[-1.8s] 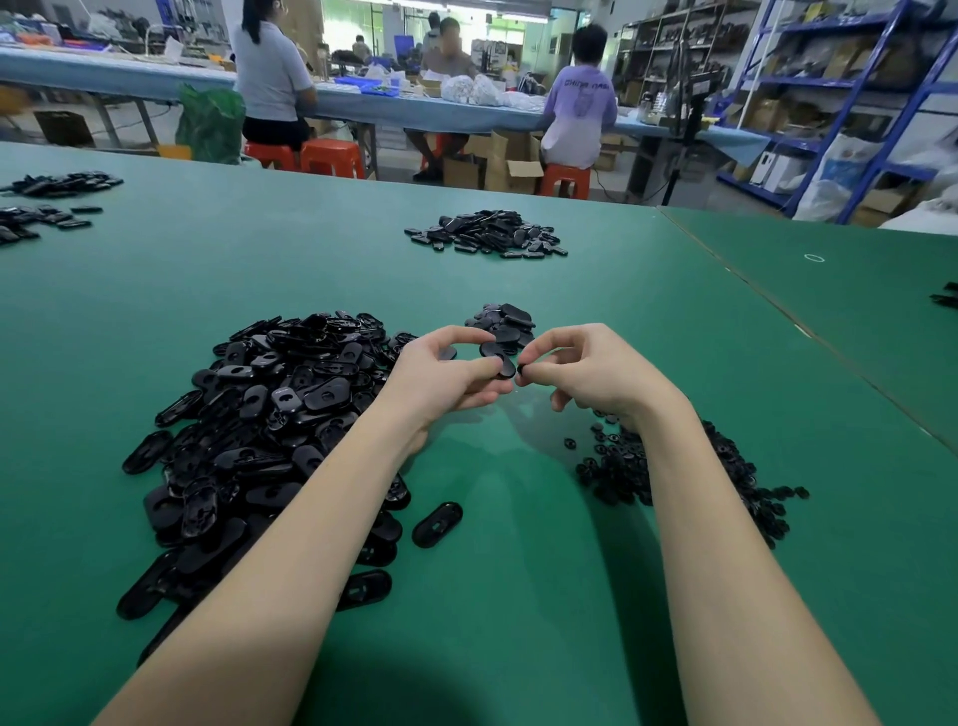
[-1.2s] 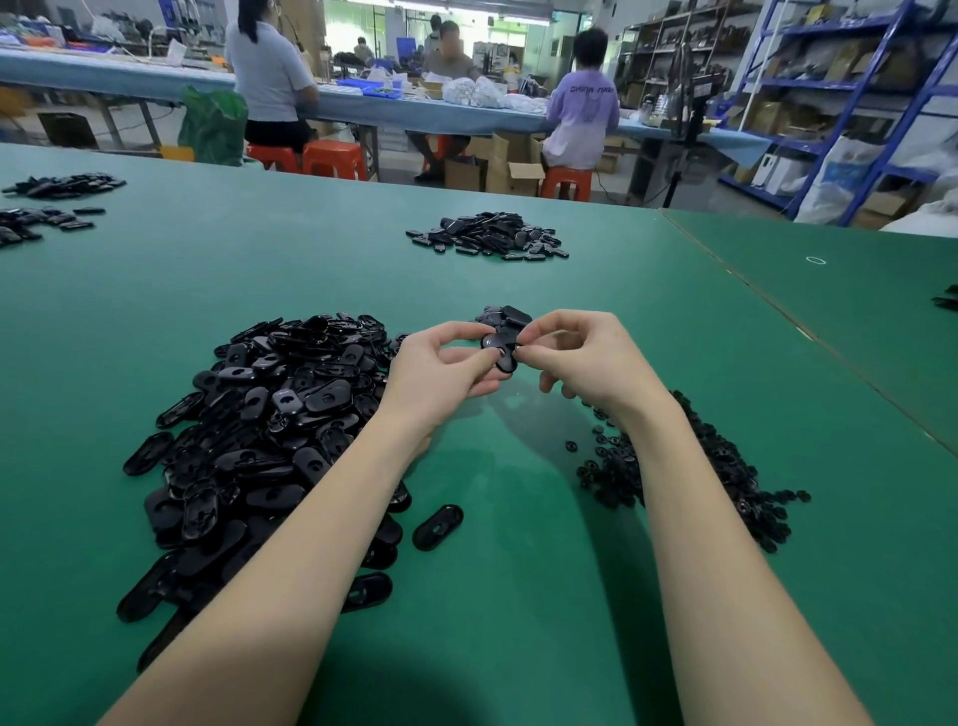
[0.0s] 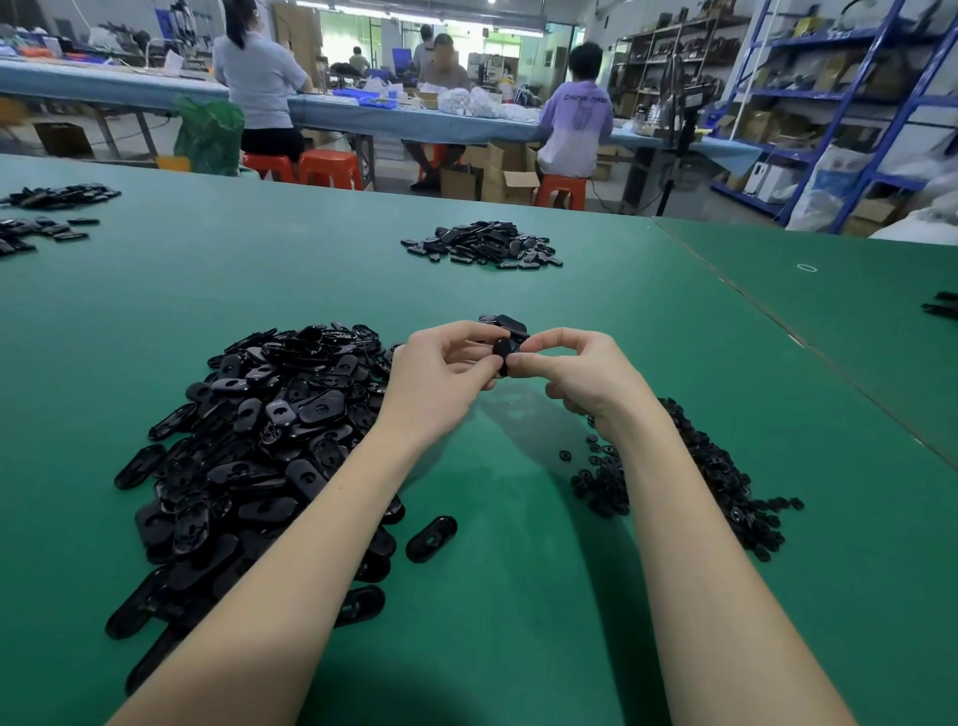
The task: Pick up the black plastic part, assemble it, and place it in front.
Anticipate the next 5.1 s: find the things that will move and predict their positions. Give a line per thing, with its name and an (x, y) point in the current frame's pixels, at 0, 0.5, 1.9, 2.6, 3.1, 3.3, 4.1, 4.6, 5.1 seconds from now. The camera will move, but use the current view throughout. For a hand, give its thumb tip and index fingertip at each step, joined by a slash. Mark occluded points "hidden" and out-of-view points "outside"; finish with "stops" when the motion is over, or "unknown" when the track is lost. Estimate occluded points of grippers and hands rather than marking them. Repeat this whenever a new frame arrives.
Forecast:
black oval plastic shell: (503, 353) (500, 350) (492, 387) (496, 323) hidden hidden hidden hidden hidden
black oval plastic shell: hidden hidden hidden hidden hidden hidden hidden (490, 355) (512, 380)
left hand: (495, 362)/(501, 339) (495, 355)/(494, 335) (498, 399)/(496, 385) (486, 324)/(490, 314) (483, 306)/(486, 300) (434, 313)/(439, 310) (411, 373)/(411, 367) (472, 351)/(485, 352) (488, 382)/(504, 366)
right hand: (506, 358)/(522, 352) (505, 345)/(508, 352) (502, 394)/(509, 391) (526, 367)/(524, 365) (522, 371)/(521, 371) (518, 374)/(517, 376) (489, 390)/(488, 392) (525, 366)/(522, 376) (556, 456)/(567, 444)

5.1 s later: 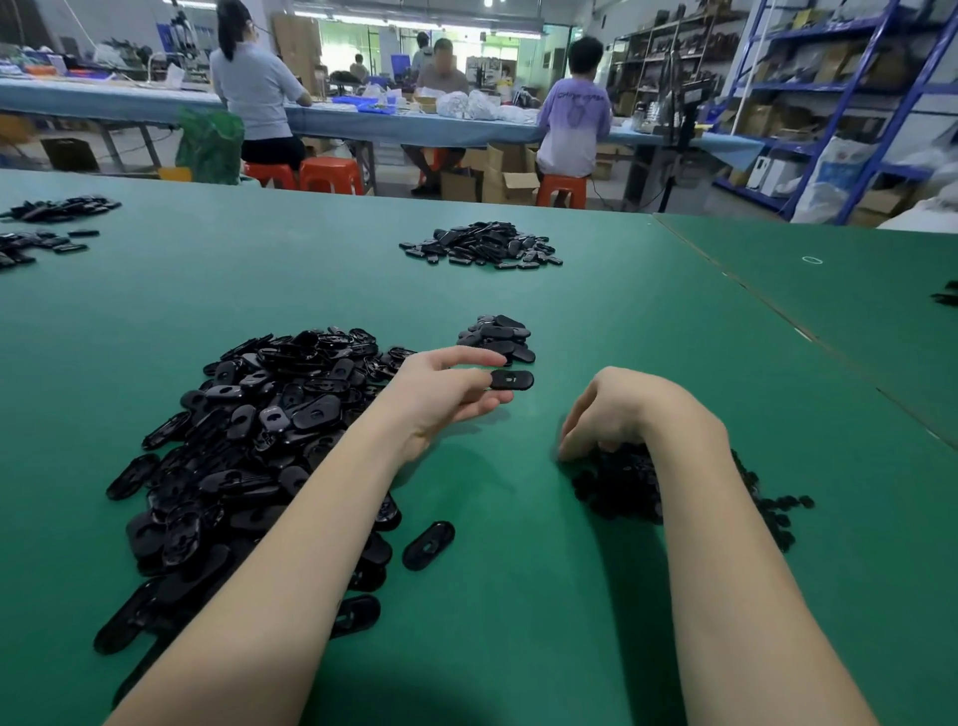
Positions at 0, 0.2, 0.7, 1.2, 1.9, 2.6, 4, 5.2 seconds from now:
black oval plastic shell: (510, 380) (503, 369) (496, 367) (497, 356) (506, 357) (510, 357) (498, 368) (491, 333)
small black round insert: (564, 460) (562, 459) (527, 394) (508, 372) (517, 357) hidden hidden hidden
left hand: (485, 383)/(502, 366) (482, 392)/(490, 371) (498, 381)/(490, 366) (501, 385)/(511, 344) (499, 369)/(509, 347) (501, 369)/(509, 351) (502, 381)/(504, 366) (482, 335)/(483, 321)
right hand: (557, 458)/(568, 445) (553, 459)/(564, 446) (528, 392)/(530, 398) (518, 374)/(510, 375) (525, 357)/(524, 354) (519, 358)/(523, 353) (511, 376)/(518, 374) (525, 373)/(525, 377)

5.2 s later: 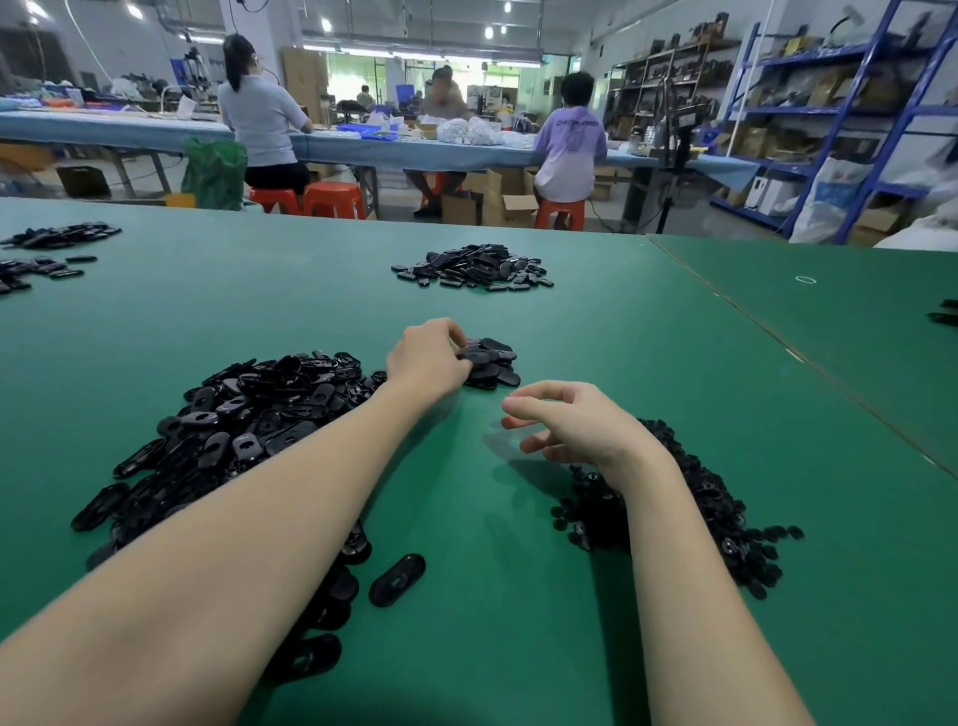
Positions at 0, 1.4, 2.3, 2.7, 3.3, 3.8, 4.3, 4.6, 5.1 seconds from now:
black oval plastic shell: (397, 579) (397, 573) (482, 434) (491, 409) (487, 424) (483, 421) (479, 411) (472, 412) (474, 399)
small black round insert: hidden hidden hidden hidden (555, 518) (525, 441) (497, 404) (492, 407) (483, 403)
left hand: (465, 359)/(467, 344) (459, 376)/(467, 413) (463, 399)/(475, 424) (486, 416)/(493, 408) (476, 438)/(481, 417) (473, 436)/(477, 413) (483, 413)/(489, 398) (472, 409)/(480, 388) (464, 394)/(467, 384)
right hand: (503, 398)/(505, 402) (411, 548)/(403, 540) (472, 418)/(474, 428) (495, 402)/(496, 401) (545, 518)/(545, 500) (526, 444)/(529, 441) (500, 401)/(500, 403) (500, 411)/(497, 405) (487, 411)/(489, 403)

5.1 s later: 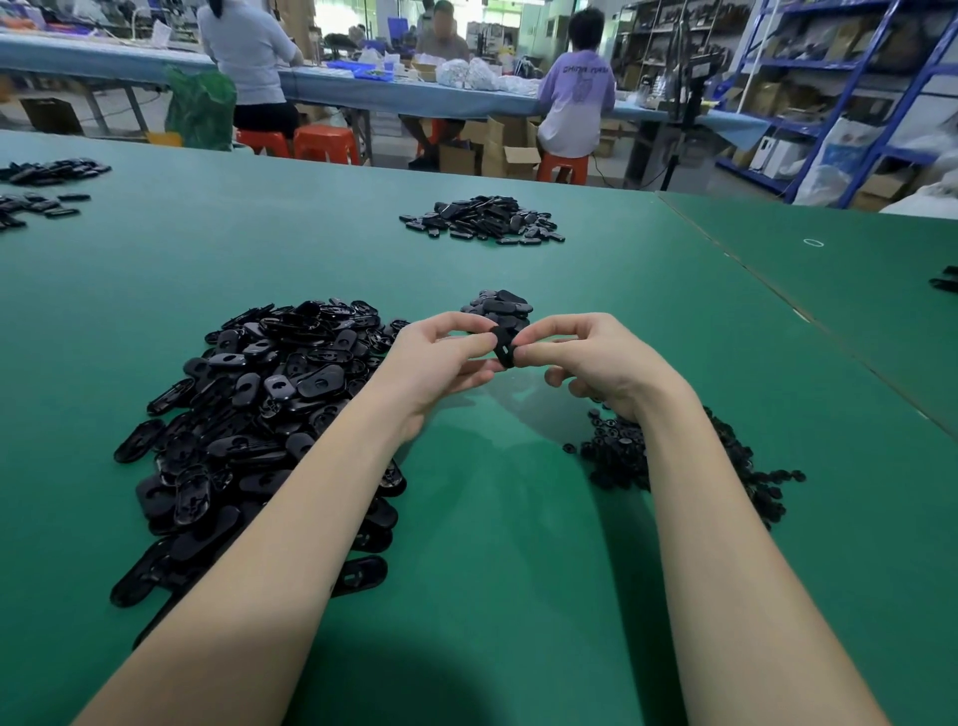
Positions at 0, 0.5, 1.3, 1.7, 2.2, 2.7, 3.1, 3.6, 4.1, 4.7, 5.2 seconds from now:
black oval plastic shell: (503, 346) (506, 350) (497, 359) (494, 358) (495, 359) (502, 357) (515, 296) (500, 302) hidden hidden hidden
left hand: (492, 341)/(495, 331) (501, 346)/(502, 334) (497, 370)/(504, 353) (496, 370)/(498, 352) (496, 371)/(497, 355) (493, 366)/(505, 352) (513, 295)/(507, 287) (504, 292)/(495, 285) (508, 365)/(513, 367) (399, 344)/(402, 335) (414, 318)/(419, 321)
right hand: (514, 357)/(516, 350) (507, 355)/(520, 343) (504, 357)/(511, 357) (505, 359)/(510, 358) (505, 366)/(514, 363) (514, 353)/(519, 349) (554, 320)/(553, 329) (544, 327)/(541, 335) (528, 343)/(528, 349) (514, 360)/(513, 366) (519, 360)/(518, 368)

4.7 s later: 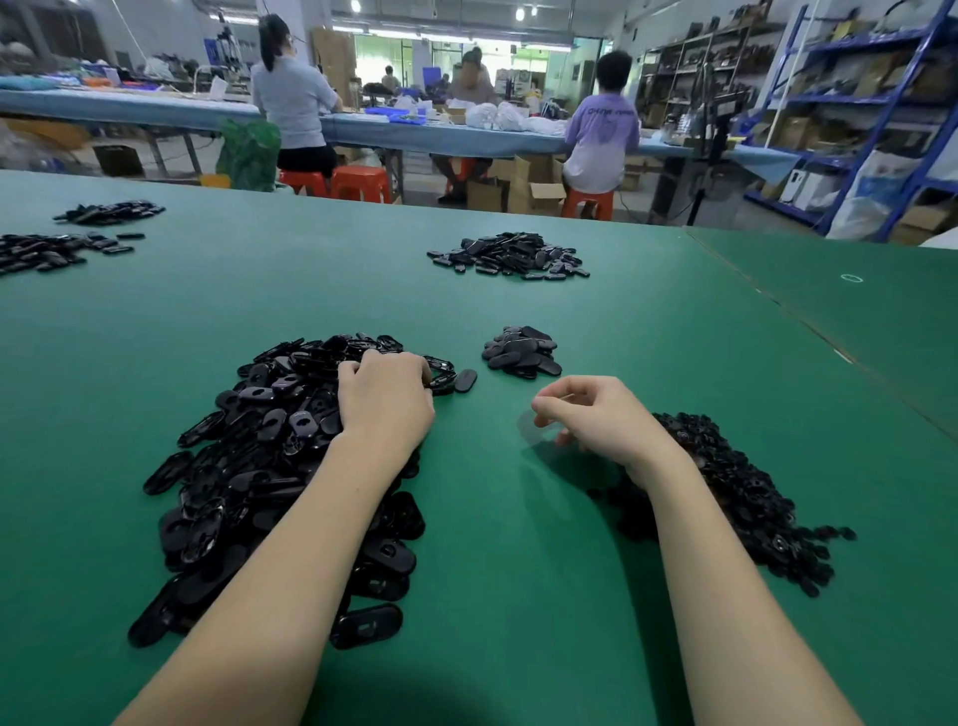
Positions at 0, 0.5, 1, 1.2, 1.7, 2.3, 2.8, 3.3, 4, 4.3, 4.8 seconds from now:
black oval plastic shell: hidden (455, 365) (561, 379) (547, 379) (537, 384) (543, 377) (545, 377) (546, 376) (536, 382) (533, 384) (528, 391)
small black round insert: (594, 493) (594, 493) (595, 492) (593, 493) (567, 402) (563, 371) (557, 374) hidden hidden hidden hidden
left hand: (422, 381)/(426, 371) (438, 355)/(443, 358) (550, 389)/(553, 386) (548, 392)/(548, 389) (540, 401)/(537, 384) (537, 376)/(539, 374) (536, 387)/(545, 370) (536, 382)/(547, 370) (534, 391)/(544, 374) (536, 396)/(540, 378) (533, 400)/(536, 389)
right hand: (537, 400)/(536, 406) (543, 400)/(541, 408) (587, 485)/(590, 472) (593, 509)/(590, 488) (564, 407)/(571, 403) (570, 375)/(567, 372) (562, 381)/(564, 381) (556, 376)/(561, 378) (539, 381)/(553, 385) (543, 393)/(552, 392) (543, 402)/(552, 401)

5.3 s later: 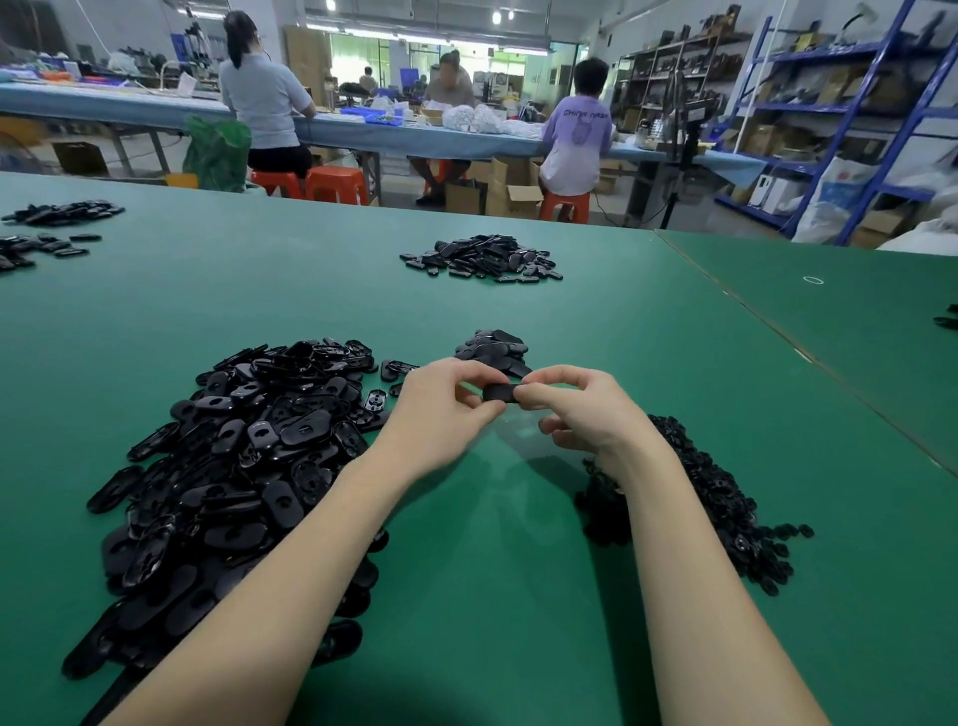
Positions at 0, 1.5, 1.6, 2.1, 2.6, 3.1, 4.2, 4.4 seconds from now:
black oval plastic shell: hidden hidden hidden (419, 372) (519, 409) (527, 422) (511, 400) (508, 399)
small black round insert: hidden hidden hidden hidden hidden (580, 462) (527, 387) (520, 392)
left hand: (502, 402)/(511, 383) (436, 383)/(437, 370) (409, 385)/(408, 371) (408, 363)/(408, 368) (504, 401)/(507, 404) (506, 423)/(519, 418) (503, 412)/(503, 395) (502, 405)/(506, 393)
right hand: (515, 387)/(522, 385) (530, 390)/(527, 398) (519, 396)/(518, 403) (508, 405)/(507, 411) (569, 446)/(568, 452) (577, 457)/(576, 454) (534, 394)/(527, 392) (528, 394)/(524, 394)

